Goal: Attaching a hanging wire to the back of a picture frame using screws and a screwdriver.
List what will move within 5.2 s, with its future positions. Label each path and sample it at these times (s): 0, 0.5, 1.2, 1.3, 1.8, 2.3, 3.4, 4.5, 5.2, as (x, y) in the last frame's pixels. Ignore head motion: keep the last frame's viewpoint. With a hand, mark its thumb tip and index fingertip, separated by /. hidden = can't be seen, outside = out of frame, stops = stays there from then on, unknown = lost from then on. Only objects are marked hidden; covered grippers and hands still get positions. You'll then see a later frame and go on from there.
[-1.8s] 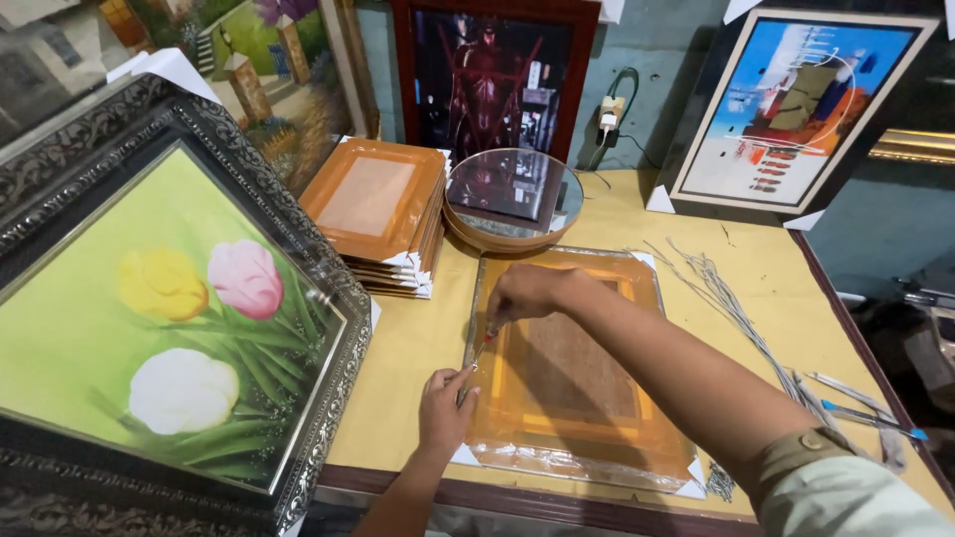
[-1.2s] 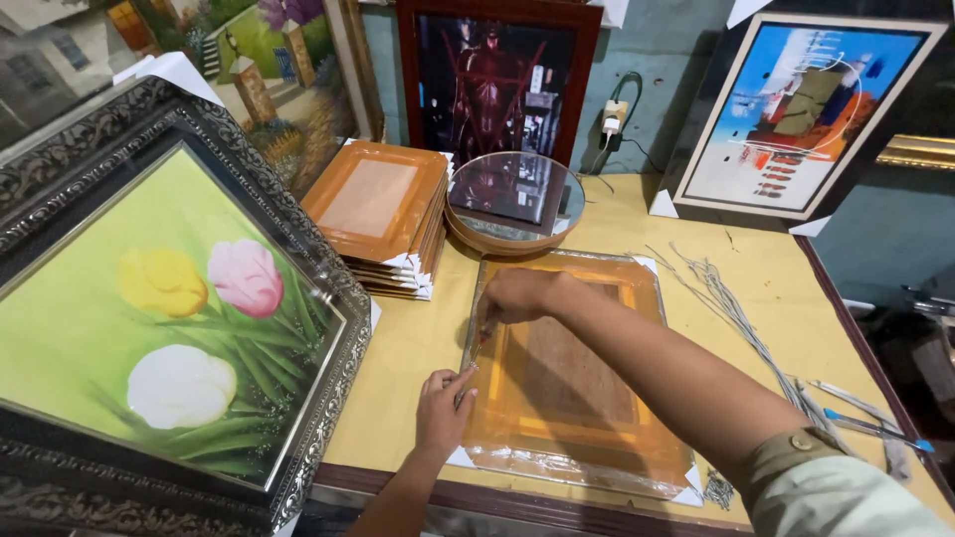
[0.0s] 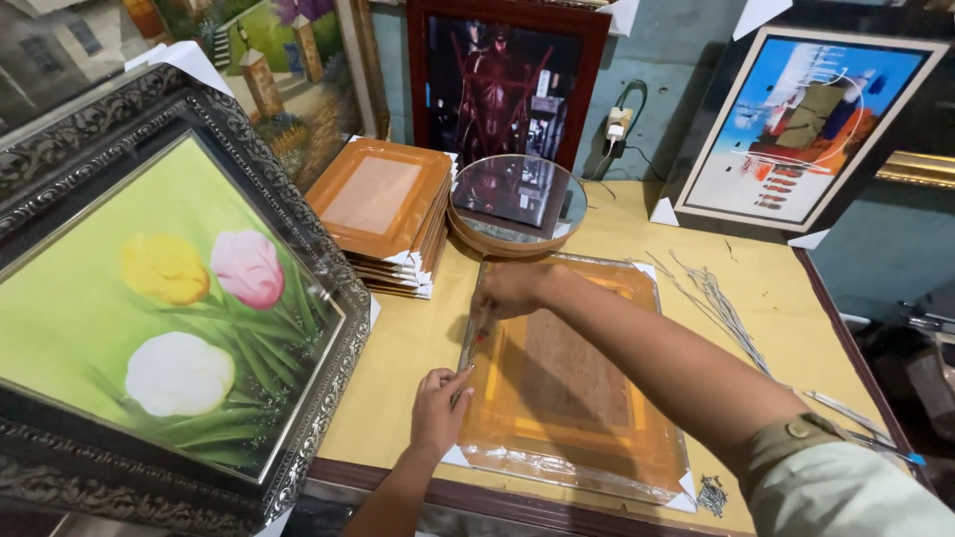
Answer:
right hand: (490, 315)/(476, 321) (457, 313)/(497, 313) (482, 323)/(474, 308) (485, 309)/(475, 322) (467, 319)/(474, 300) (478, 342)/(484, 328) (481, 324)/(476, 328) (468, 334)/(457, 314) (486, 324)/(473, 321)

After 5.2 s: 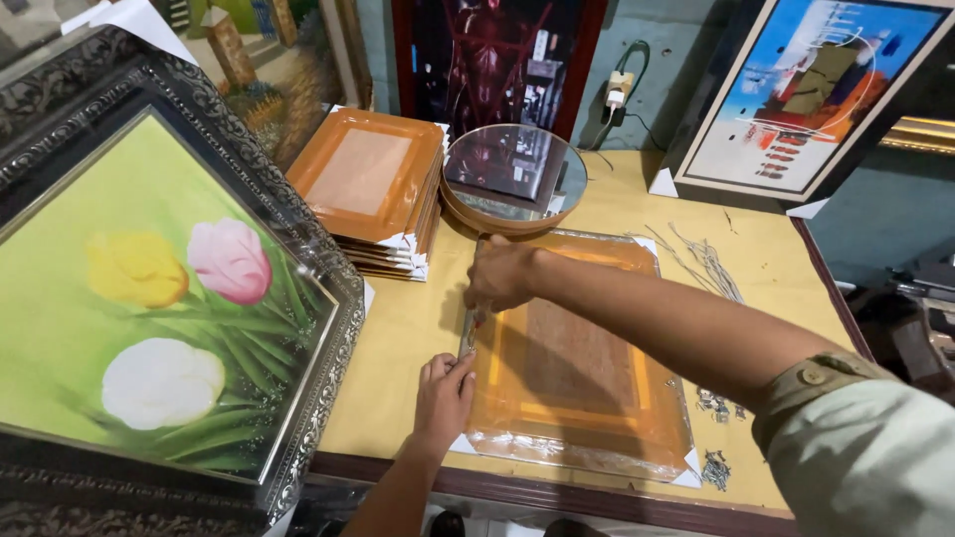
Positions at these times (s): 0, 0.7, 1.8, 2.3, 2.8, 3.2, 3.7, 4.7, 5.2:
screwdriver with red and clear handle: (479, 318) (477, 320) (587, 361) (590, 362) (723, 393) (727, 405) (748, 423) stops
doubled length of gray hanging wire: hidden hidden hidden hidden hidden hidden hidden (838, 322) (775, 310)
left hand: (471, 375)/(474, 354) (472, 377)/(472, 356) (465, 350)/(462, 356) (447, 339)/(454, 335) (607, 368)/(608, 375) (743, 409)/(745, 413) (816, 415)/(818, 420) (754, 263)/(759, 265) (656, 239)/(656, 237)
right hand: (492, 313)/(477, 309) (479, 318)/(475, 316) (600, 375)/(593, 378) (613, 379)/(601, 368) (727, 422)/(736, 402) (760, 440)/(766, 414) (834, 421)/(845, 428) (925, 370)/(912, 363) (917, 374)/(902, 375)

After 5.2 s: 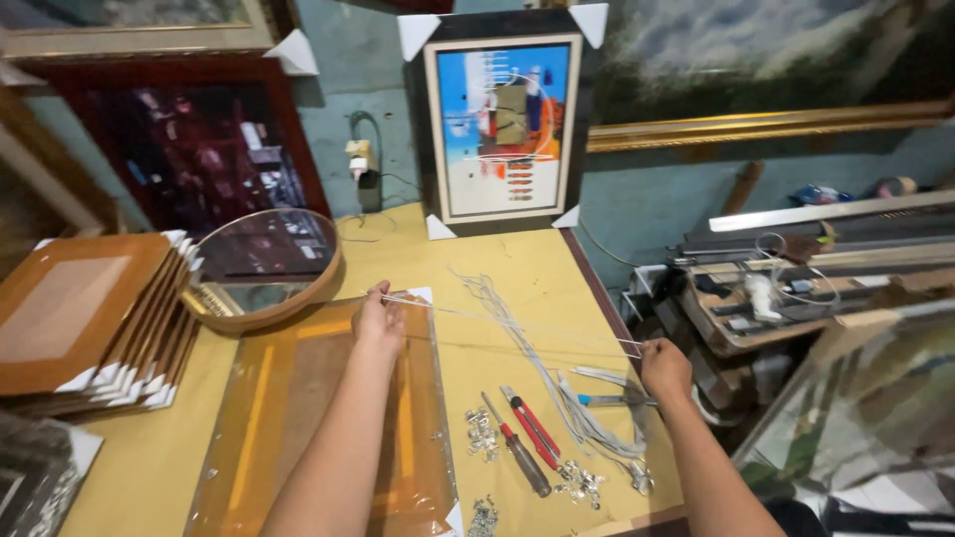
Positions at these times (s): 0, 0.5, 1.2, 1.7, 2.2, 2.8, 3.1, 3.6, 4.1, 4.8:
doubled length of gray hanging wire: (515, 324) (414, 382) (261, 485) (296, 483) (267, 495) (265, 498) (262, 498) (269, 495) (261, 498) (259, 496)
left hand: (383, 288)/(386, 286) (357, 361)/(357, 357) (196, 448)/(203, 431) (155, 463)/(158, 452) (151, 500)/(154, 491) (165, 494)/(166, 484) (160, 495)/(165, 485) (165, 494)/(171, 484) (160, 497)/(165, 487) (149, 498)/(152, 494)
right hand: (648, 345)/(645, 349) (390, 334)/(384, 328) (228, 459)/(234, 453) (206, 480)/(207, 476) (168, 506)/(173, 497) (158, 502)/(165, 496) (151, 506)/(155, 488) (162, 505)/(172, 499) (154, 499)/(161, 498) (156, 500)/(162, 494)

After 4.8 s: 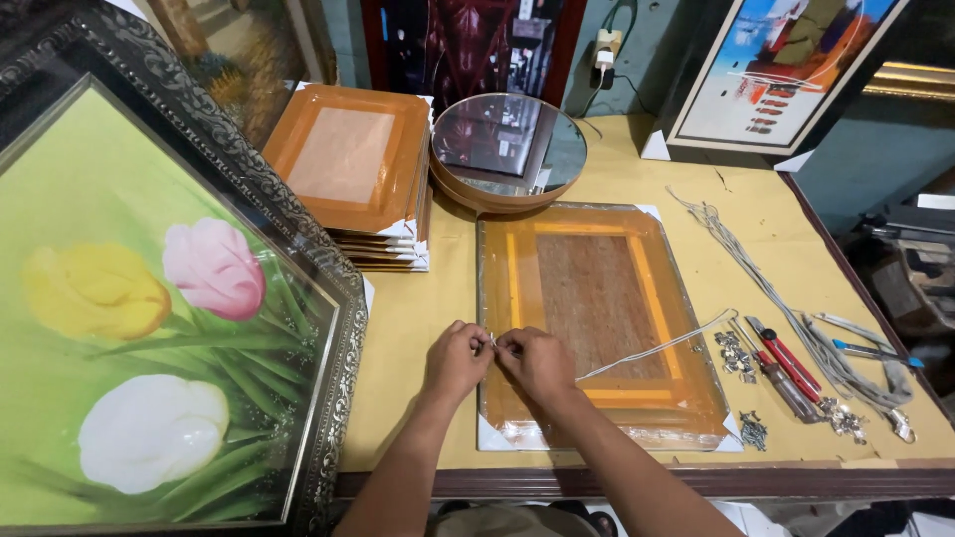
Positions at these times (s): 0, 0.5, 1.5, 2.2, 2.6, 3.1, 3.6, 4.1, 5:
doubled length of gray hanging wire: (606, 367) (606, 367) (610, 366) (612, 365) (612, 365) (607, 364) (600, 354) (561, 333) (640, 313)
left hand: (487, 348)/(486, 345) (488, 349)/(485, 346) (489, 346)/(485, 346) (490, 347)/(487, 345) (488, 350)/(485, 347) (486, 344)/(487, 330) (469, 322)/(473, 322) (531, 236)/(533, 232) (647, 296)/(634, 274)
right hand: (502, 352)/(502, 348) (502, 354)/(501, 349) (502, 353)/(503, 349) (501, 351)/(505, 349) (497, 349)/(500, 345) (502, 347)/(501, 345) (512, 349)/(508, 342) (607, 318)/(608, 329) (659, 285)/(652, 294)

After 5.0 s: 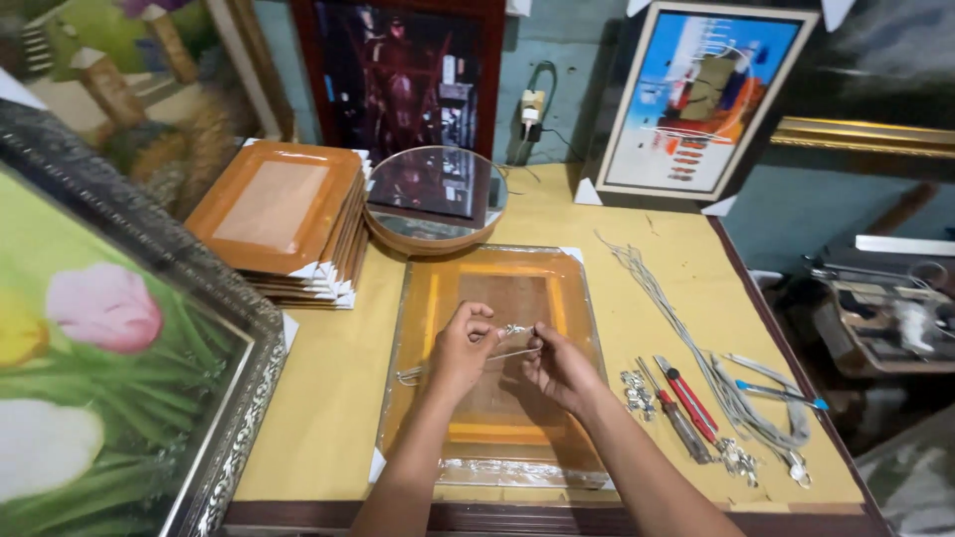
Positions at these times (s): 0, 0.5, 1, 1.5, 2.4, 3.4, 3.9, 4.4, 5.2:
doubled length of gray hanging wire: (507, 352) (498, 362) (505, 334) (524, 345) (521, 416) (544, 430) (540, 441) (541, 436) (534, 432)
left hand: (501, 337)/(492, 316) (499, 337)/(486, 308) (486, 318)/(474, 298) (513, 414)/(490, 372) (624, 392)/(640, 350) (592, 366)/(606, 368) (594, 380)/(597, 382) stops
right hand: (535, 326)/(529, 334) (508, 343)/(506, 303) (560, 302)/(574, 289) (657, 274)/(677, 268) (648, 370)/(655, 344) (618, 400)/(605, 401) (627, 406)/(614, 403) (598, 399)/(603, 403) (589, 390)/(595, 397)

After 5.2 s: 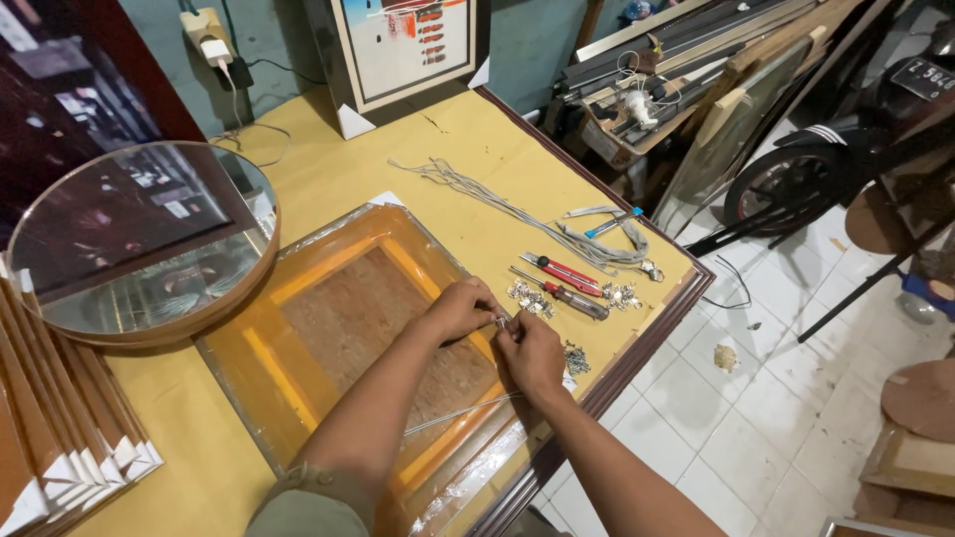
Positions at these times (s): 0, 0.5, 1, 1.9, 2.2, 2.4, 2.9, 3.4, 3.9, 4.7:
doubled length of gray hanging wire: (477, 407) (479, 404) (481, 399) (479, 400) (473, 397) (488, 326) (465, 349) (462, 351) (456, 351) (454, 349)
left hand: (493, 319)/(496, 315) (494, 318)/(496, 314) (497, 319)/(497, 314) (494, 315)/(494, 315) (504, 288)/(505, 287) (497, 278)/(510, 267) (505, 295)/(509, 290) (502, 300)/(508, 302) (485, 325)/(489, 315) (491, 313)/(487, 313)
right hand: (501, 335)/(508, 338) (495, 334)/(505, 337) (494, 329)/(501, 331) (495, 325)/(505, 322) (496, 306)/(501, 298) (514, 259)/(506, 255) (507, 282)/(504, 274) (530, 260)/(518, 247) (510, 339)/(511, 334) (501, 338)/(503, 344)

